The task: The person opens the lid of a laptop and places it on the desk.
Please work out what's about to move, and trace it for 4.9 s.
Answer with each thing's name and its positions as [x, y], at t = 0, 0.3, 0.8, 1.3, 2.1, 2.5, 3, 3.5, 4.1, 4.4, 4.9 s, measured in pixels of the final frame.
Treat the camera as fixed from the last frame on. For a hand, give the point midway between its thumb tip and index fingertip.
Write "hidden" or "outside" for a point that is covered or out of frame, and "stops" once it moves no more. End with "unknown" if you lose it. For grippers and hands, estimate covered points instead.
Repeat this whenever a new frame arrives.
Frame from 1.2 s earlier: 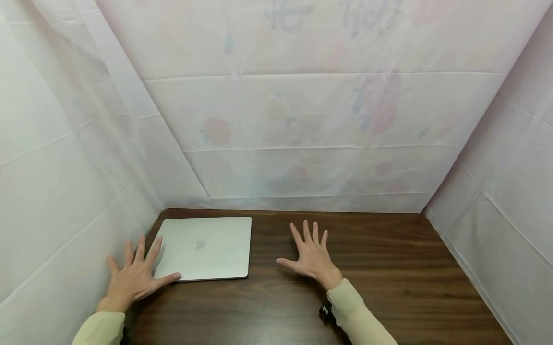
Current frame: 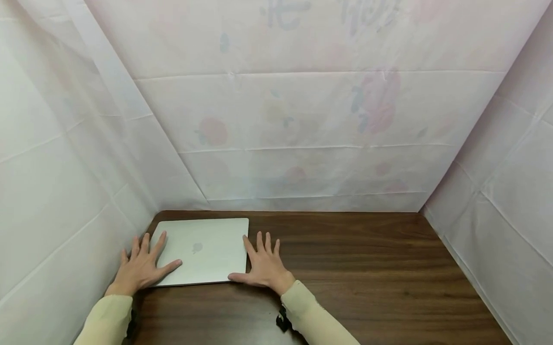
silver laptop: [198, 250] [198, 250] [198, 250] [198, 250] [204, 250] [210, 250] [218, 251] [227, 252] [238, 252] [243, 253] [249, 252]
left hand: [162, 248] [162, 247] [162, 248] [164, 251] [171, 253] [174, 253] [184, 254] [192, 256] [203, 256] [209, 256] [215, 256]

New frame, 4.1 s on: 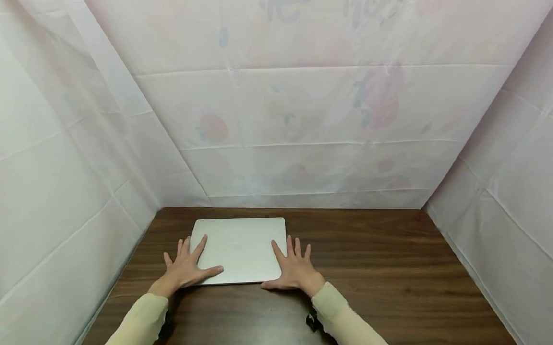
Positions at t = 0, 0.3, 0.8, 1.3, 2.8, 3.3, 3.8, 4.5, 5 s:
silver laptop: [239, 249] [244, 250] [249, 249] hidden [261, 252] hidden hidden [272, 254] hidden
left hand: [204, 253] [210, 252] [216, 253] unknown

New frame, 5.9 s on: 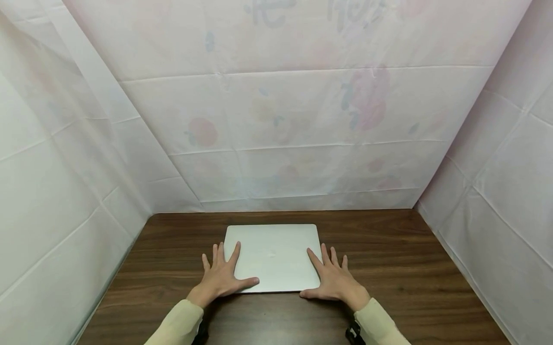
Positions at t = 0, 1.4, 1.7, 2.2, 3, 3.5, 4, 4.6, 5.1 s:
silver laptop: hidden [279, 256] [280, 255] [283, 256] [288, 257] [291, 257] [294, 258] stops

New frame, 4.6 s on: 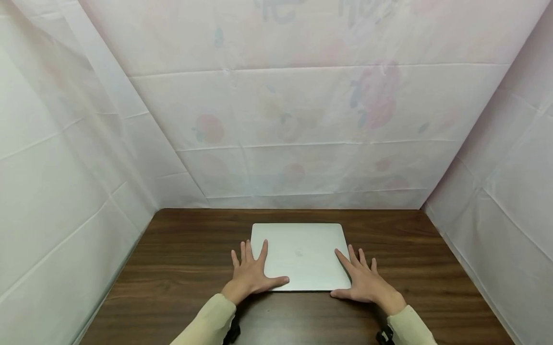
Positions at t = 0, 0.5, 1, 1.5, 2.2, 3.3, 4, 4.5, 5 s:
left hand: [269, 260] [266, 260] [251, 260] [245, 270] [249, 275] stops

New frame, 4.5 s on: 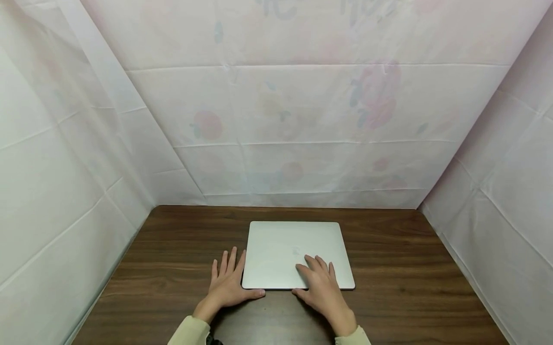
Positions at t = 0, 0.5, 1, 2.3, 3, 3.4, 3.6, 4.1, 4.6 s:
right hand: [287, 281] [287, 282] [286, 284] [289, 283] [290, 278] [290, 273] [290, 270] [290, 268] [289, 266]

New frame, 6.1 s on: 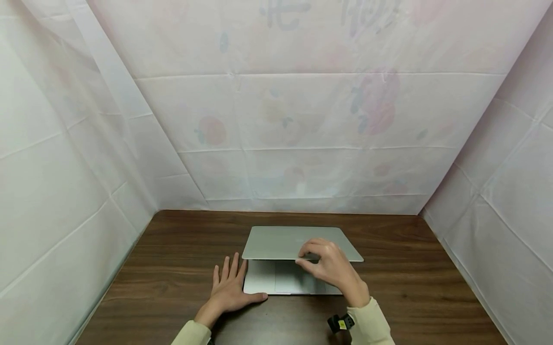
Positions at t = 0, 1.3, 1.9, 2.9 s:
right hand: [290, 262] [290, 254] [291, 249] [291, 242]

